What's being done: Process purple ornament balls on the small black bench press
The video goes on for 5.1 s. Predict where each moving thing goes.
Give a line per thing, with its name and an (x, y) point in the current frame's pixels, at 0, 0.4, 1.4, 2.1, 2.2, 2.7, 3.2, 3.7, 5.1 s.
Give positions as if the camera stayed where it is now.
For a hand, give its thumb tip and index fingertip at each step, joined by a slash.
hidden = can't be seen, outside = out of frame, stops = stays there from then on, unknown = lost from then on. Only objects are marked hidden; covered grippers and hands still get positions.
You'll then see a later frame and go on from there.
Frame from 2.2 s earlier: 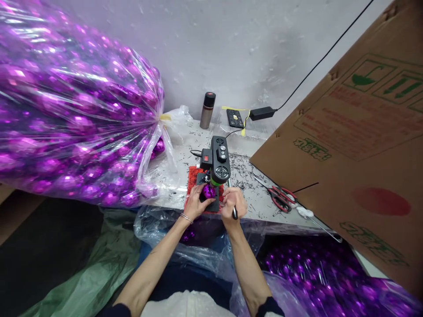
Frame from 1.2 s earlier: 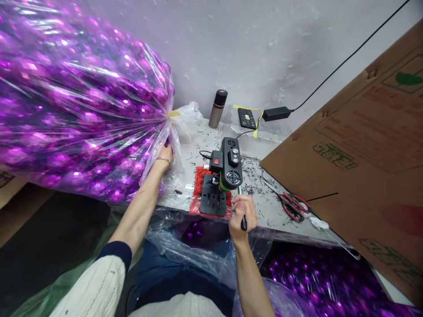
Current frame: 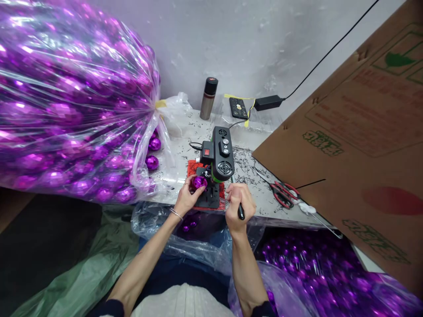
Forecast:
black press lever handle: (241, 211) (240, 212) (232, 216) (232, 215) (232, 215) (229, 214) (239, 211) (237, 212) (241, 211)
purple ornament ball: (199, 183) (206, 186) (209, 188) (209, 188) (209, 188) (209, 186) (208, 208) hidden hidden
purple ornament ball: (152, 163) (152, 163) (152, 163) (152, 163) (152, 163) (152, 163) (152, 163) (164, 162) (209, 187)
left hand: (203, 187)/(196, 175) (211, 191)/(205, 177) (213, 194)/(207, 180) (212, 194)/(207, 180) (212, 194)/(207, 180) (212, 193)/(207, 180) (203, 201)/(195, 182) (167, 168)/(163, 155) (212, 192)/(206, 178)
right hand: (235, 190)/(225, 201) (234, 192)/(224, 200) (230, 200)/(220, 204) (229, 201)/(220, 205) (230, 201)/(220, 205) (228, 202)/(219, 205) (237, 190)/(226, 201) stops

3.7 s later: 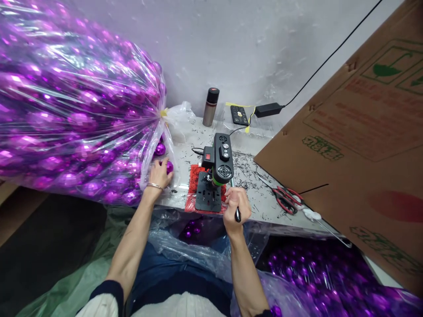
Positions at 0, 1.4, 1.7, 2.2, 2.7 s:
black press lever handle: (237, 214) (241, 217) (236, 222) (230, 217) (225, 211)
purple ornament ball: (168, 166) (211, 191) stops
left hand: (171, 172)/(168, 160) (214, 197)/(209, 182) stops
right hand: (234, 195)/(224, 204) (236, 192)/(227, 204) (232, 198)/(223, 206) (228, 201)/(220, 205) (226, 202)/(219, 206)

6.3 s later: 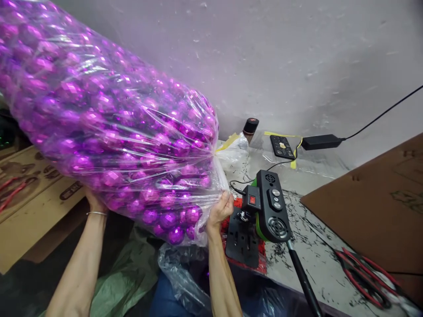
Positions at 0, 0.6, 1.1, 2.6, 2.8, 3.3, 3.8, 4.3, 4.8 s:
large clear bag of purple balls: (119, 132) (120, 143) (124, 153) (159, 154) stops
black press lever handle: (304, 282) (304, 282) (304, 282) (304, 282) (304, 282) (304, 282) (304, 282) (304, 282) (308, 297)
purple ornament ball: hidden hidden hidden (207, 220) (207, 220) (216, 230) (230, 236) (244, 235) (245, 235)
left hand: (83, 170)/(109, 168) (134, 239)/(112, 227) (193, 233)/(192, 231) (201, 247)/(214, 234) (202, 208)/(211, 199) (214, 227)/(213, 213) (236, 240)/(225, 222) (249, 244)/(241, 222) (252, 245)/(243, 223)

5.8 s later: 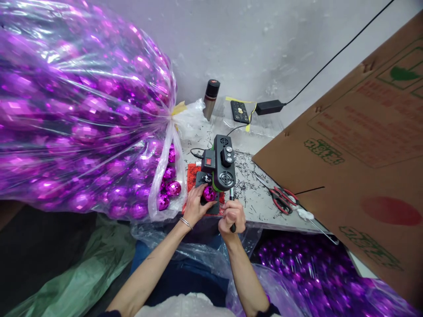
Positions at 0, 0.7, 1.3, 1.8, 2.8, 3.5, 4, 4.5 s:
black press lever handle: (233, 225) (243, 223) (240, 224) (247, 222) (235, 225) (231, 224) (244, 223) (239, 225)
purple ornament ball: (210, 194) (207, 207) hidden hidden hidden hidden hidden hidden
purple ornament ball: (174, 188) (174, 188) (180, 187) (196, 191) (209, 193) (210, 194) (207, 208) hidden
purple ornament ball: hidden hidden hidden (170, 174) (170, 174) (170, 174) (170, 174) (181, 180)
left hand: (215, 200)/(208, 184) (212, 218)/(207, 197) (183, 186)/(176, 179) (199, 190)/(194, 183) (211, 200)/(207, 186) (211, 201)/(207, 186) (208, 217)/(208, 201) (173, 172)/(169, 166)
right hand: (230, 214)/(222, 217) (239, 204)/(228, 214) (237, 207)/(226, 218) (241, 201)/(231, 212) (233, 211)/(222, 215) (230, 213)/(220, 215) (240, 204)/(229, 214) (235, 207)/(225, 217)

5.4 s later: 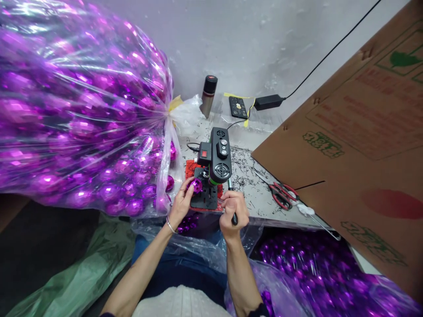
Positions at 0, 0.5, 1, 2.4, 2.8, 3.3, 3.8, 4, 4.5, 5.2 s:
black press lever handle: (234, 217) (234, 218) (230, 218) (236, 217) (233, 217) (244, 212) (242, 212) (241, 214) (229, 218) (223, 216)
purple ornament ball: (196, 186) (204, 189) (207, 189) (204, 207) hidden hidden hidden hidden hidden hidden
purple ornament ball: (169, 183) (169, 183) (169, 183) (169, 183) (170, 179) (191, 189) (205, 187) stops
left hand: (193, 185)/(194, 178) (207, 195)/(201, 180) (209, 195)/(204, 181) (206, 213)/(202, 194) (173, 180)/(167, 175) (190, 186)/(189, 179) (208, 194)/(203, 179) stops
right hand: (229, 200)/(221, 209) (229, 201)/(220, 208) (227, 206)/(217, 209) (233, 198)/(222, 207) (230, 200)/(220, 209) (239, 189)/(228, 204) (237, 191)/(227, 205) (235, 194)/(226, 205) (227, 206)/(217, 208) (225, 206)/(216, 211)

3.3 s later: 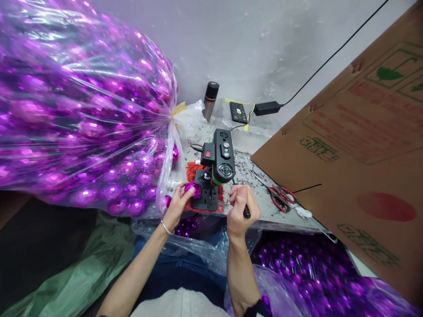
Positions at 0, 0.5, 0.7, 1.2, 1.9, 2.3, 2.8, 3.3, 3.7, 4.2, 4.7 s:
black press lever handle: (246, 211) (245, 212) (243, 214) (231, 219) (225, 216) (242, 213) (236, 216) (237, 216) (240, 215) (239, 216) (230, 219)
purple ornament ball: (193, 190) (206, 188) (208, 190) (208, 191) (209, 189) (202, 201) hidden hidden hidden hidden hidden
purple ornament ball: (174, 153) (174, 153) (174, 153) (174, 153) (174, 153) (174, 153) (172, 149) (190, 172) (199, 185) (208, 190) (209, 190)
left hand: (192, 187)/(191, 180) (209, 196)/(205, 181) (212, 197)/(207, 182) (211, 196)/(206, 182) (211, 196)/(207, 182) (206, 212)/(201, 191) (179, 159)/(178, 152) (188, 169)/(187, 163) (202, 187)/(194, 180) (210, 197)/(206, 182) (210, 196)/(206, 183)
right hand: (241, 190)/(230, 204) (240, 192)/(230, 205) (237, 195)/(228, 205) (229, 207)/(219, 209) (227, 207)/(218, 211) (237, 195)/(227, 207) (233, 200)/(224, 211) (234, 199)/(224, 210) (236, 197)/(226, 207) (234, 199)/(224, 207) (230, 205)/(219, 210)

